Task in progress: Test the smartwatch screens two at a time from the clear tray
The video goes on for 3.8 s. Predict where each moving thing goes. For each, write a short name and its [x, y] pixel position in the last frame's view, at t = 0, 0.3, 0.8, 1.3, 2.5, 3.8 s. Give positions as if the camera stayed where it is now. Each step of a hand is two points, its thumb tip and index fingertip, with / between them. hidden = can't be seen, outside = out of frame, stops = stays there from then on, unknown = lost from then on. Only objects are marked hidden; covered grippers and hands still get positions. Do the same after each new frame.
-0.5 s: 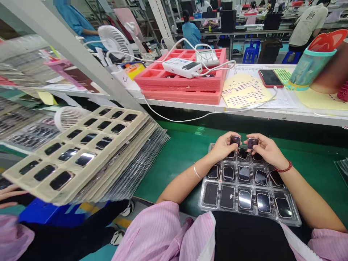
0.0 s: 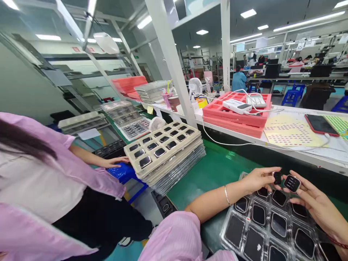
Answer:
square smartwatch with metal rim: [277, 178] [279, 181] [279, 182] [279, 180] [240, 232] hidden
square smartwatch with metal rim: [292, 183] [292, 188] [292, 187] [291, 187] [320, 225] hidden
square smartwatch with metal rim: [277, 254] [277, 254] [277, 254] [277, 254] [277, 254] outside
left hand: [281, 183]/[282, 170] [282, 186]/[283, 171] [282, 185]/[283, 173] [280, 182]/[281, 172] [244, 220]/[243, 223] outside/[294, 260]
right hand: [296, 187]/[291, 173] [294, 191]/[288, 178] [294, 192]/[288, 178] [293, 192]/[287, 177] [316, 221]/[314, 217] [312, 260]/[317, 260]

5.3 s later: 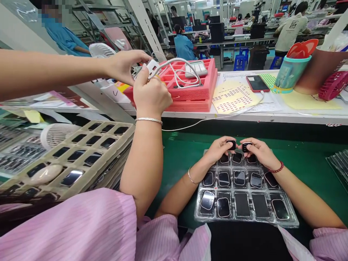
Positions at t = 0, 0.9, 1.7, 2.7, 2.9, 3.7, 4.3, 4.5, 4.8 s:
left hand: [234, 143]/[235, 141] [235, 147]/[236, 142] [234, 143]/[236, 142] [235, 151]/[234, 138] [231, 139]/[235, 140] [235, 147]/[237, 140] stops
right hand: [245, 145]/[240, 143] [243, 149]/[240, 145] [244, 146]/[240, 145] [242, 156]/[236, 145] [244, 145]/[238, 146] [244, 151]/[239, 145] stops

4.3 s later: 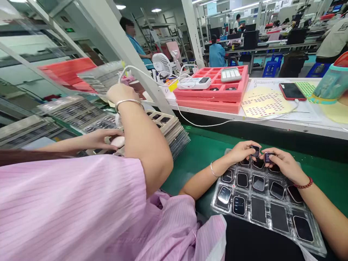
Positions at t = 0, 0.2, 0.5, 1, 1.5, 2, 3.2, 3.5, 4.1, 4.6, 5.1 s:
left hand: [257, 151]/[262, 148] [258, 151]/[262, 148] [257, 152]/[262, 148] [259, 156]/[262, 145] [258, 154]/[260, 144] [257, 152]/[259, 143] [253, 154]/[261, 145] [257, 154]/[260, 145] [259, 152]/[260, 145] [257, 144]/[259, 145] [258, 150]/[260, 144]

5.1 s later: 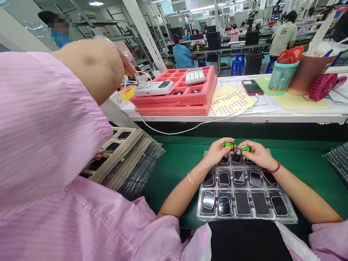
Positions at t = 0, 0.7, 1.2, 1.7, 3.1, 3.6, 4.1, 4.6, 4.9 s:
square smartwatch with metal rim: [229, 146] [226, 146] [227, 145] [229, 144] [228, 145] [227, 142] [227, 139] [231, 145] [231, 146]
square smartwatch with metal rim: [245, 150] [244, 150] [244, 148] [245, 148] [242, 148] [243, 144] [248, 138] [246, 146] [245, 147]
left hand: [233, 147]/[234, 141] [232, 145]/[232, 144] [233, 151]/[233, 141] [232, 149]/[234, 138] [231, 151]/[234, 142] [233, 151]/[231, 136] [222, 134]/[234, 140] [234, 151]/[236, 139] [234, 150]/[236, 139]
right hand: [241, 154]/[238, 149] [243, 148]/[236, 147] [242, 154]/[237, 145] [243, 155]/[238, 144] [244, 155]/[235, 145] [242, 154]/[238, 138] [252, 133]/[241, 142] [241, 153]/[240, 143] [242, 153]/[240, 144]

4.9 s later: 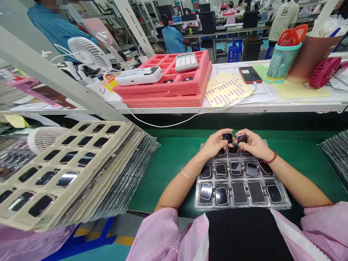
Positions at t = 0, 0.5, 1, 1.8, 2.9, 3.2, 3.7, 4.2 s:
square smartwatch with metal rim: [227, 138] [228, 138] [227, 139] [227, 139] [254, 191] [266, 260] [228, 135] [222, 128]
square smartwatch with metal rim: [242, 138] [242, 140] [241, 140] [242, 140] [243, 140] [241, 141] [291, 249] [248, 127]
left hand: [230, 142]/[233, 131] [231, 142]/[233, 132] [232, 142]/[233, 134] [230, 145]/[233, 134] [227, 207]/[274, 190] unknown
right hand: [239, 145]/[236, 136] [239, 145]/[236, 138] [239, 145]/[236, 138] [239, 143]/[235, 138] [240, 143]/[237, 138] [243, 134]/[235, 134] unknown

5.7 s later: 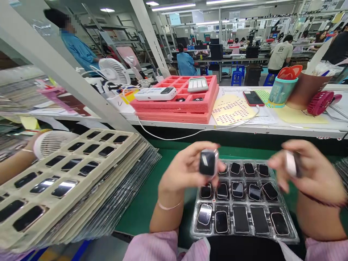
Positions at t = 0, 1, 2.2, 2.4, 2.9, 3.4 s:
square smartwatch with metal rim: [208, 163] [229, 150] [233, 152] [233, 152] [233, 152] [234, 157]
square smartwatch with metal rim: hidden [247, 152] [245, 153] [244, 153] [243, 153] [249, 159]
left hand: [202, 186]/[212, 150] [233, 158]/[235, 145] [234, 156]/[234, 143] [234, 156]/[233, 144] [235, 155]/[234, 145] [239, 164]/[239, 154]

